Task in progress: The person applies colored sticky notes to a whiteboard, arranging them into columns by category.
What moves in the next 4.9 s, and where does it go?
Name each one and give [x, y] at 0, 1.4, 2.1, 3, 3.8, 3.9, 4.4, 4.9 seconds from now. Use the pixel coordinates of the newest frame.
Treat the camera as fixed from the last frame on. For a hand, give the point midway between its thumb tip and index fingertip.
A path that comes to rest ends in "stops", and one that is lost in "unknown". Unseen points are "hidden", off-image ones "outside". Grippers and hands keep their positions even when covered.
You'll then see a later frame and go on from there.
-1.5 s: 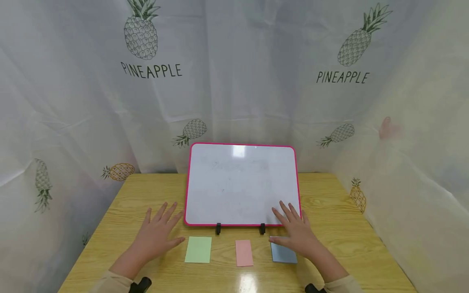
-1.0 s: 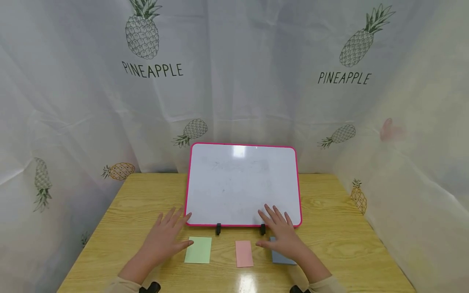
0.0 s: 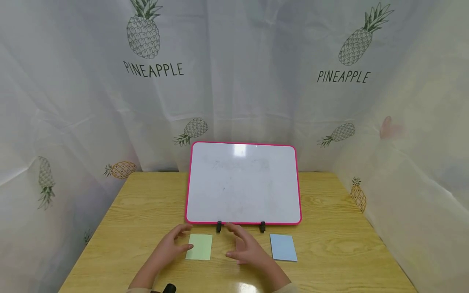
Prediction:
light green sticky note: [199, 247] [199, 247] [199, 247] [202, 248] [203, 245] [203, 245] [203, 241] [204, 238]
left hand: [192, 240] [195, 251] [197, 251] [197, 247] [198, 247] [198, 249] [195, 252] [196, 254]
right hand: [226, 242] [206, 254] [206, 256] [206, 257] [208, 250] [208, 249] [208, 243] [209, 239]

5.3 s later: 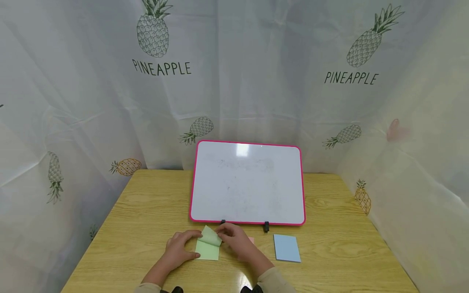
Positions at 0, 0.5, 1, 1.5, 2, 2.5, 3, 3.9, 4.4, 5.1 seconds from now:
light green sticky note: [210, 236] [211, 235] [211, 233] [211, 232] [211, 232] [211, 231] [211, 229] [211, 225] [210, 222] [215, 210]
left hand: [201, 250] [201, 250] [201, 249] [200, 248] [200, 248] [200, 247] [200, 251] [201, 252] [201, 251] [200, 239]
right hand: [216, 237] [214, 244] [215, 238] [216, 235] [216, 238] [217, 234] [217, 231] [216, 224] [217, 220] [223, 207]

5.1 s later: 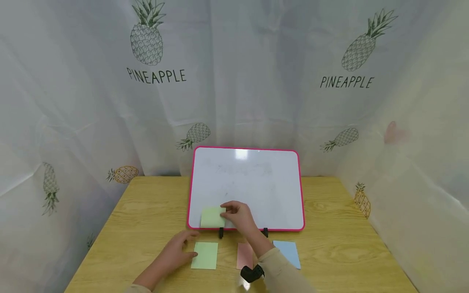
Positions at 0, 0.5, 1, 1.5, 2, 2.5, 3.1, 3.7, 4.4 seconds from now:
light green sticky note: [213, 217] [213, 205] [212, 188] [212, 172] [209, 163] stops
left hand: [198, 247] [200, 208] [204, 190] [202, 175] [199, 170] stops
right hand: [220, 213] [222, 200] [220, 189] [219, 178] [216, 170] stops

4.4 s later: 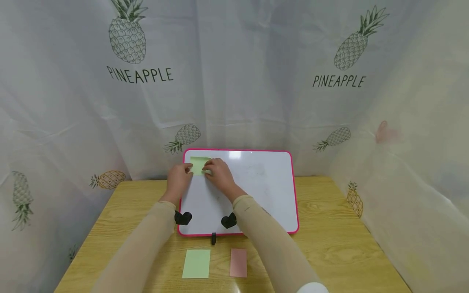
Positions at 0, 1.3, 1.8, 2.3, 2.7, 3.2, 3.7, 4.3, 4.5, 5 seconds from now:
left hand: [191, 170] [197, 168] [197, 168] [196, 170] [194, 171] [195, 178] [197, 192] [199, 211] [199, 220] [196, 241]
right hand: [204, 173] [204, 172] [206, 172] [209, 171] [209, 171] [210, 178] [208, 192] [206, 212] [205, 221] [204, 240]

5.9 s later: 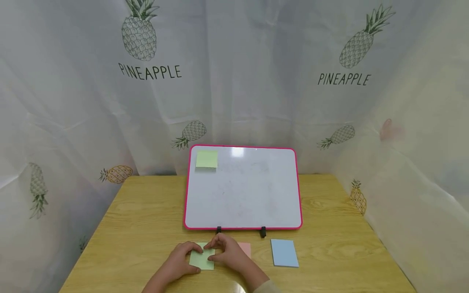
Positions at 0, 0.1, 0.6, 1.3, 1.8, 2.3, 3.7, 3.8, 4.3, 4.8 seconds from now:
light green sticky note: [202, 256] [202, 256] [202, 256] [202, 256] [202, 255] [203, 254] [202, 250] [202, 250] [203, 246] [204, 243]
left hand: [202, 266] [201, 267] [201, 268] [201, 266] [200, 262] [200, 260] [198, 257] stops
right hand: [209, 258] [209, 259] [208, 259] [207, 259] [206, 261] [206, 260] [204, 259] [205, 258] [207, 252] [209, 247]

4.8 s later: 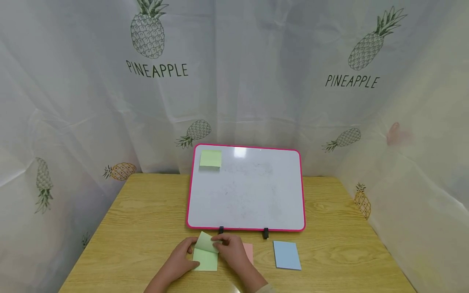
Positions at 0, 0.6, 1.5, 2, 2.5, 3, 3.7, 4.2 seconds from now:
light green sticky note: [207, 243] [207, 240] [208, 238] [208, 235] [209, 233] [210, 231] [212, 226] [213, 221]
right hand: [212, 247] [213, 242] [215, 238] [215, 235] [217, 232] [219, 231] [220, 225] [219, 219]

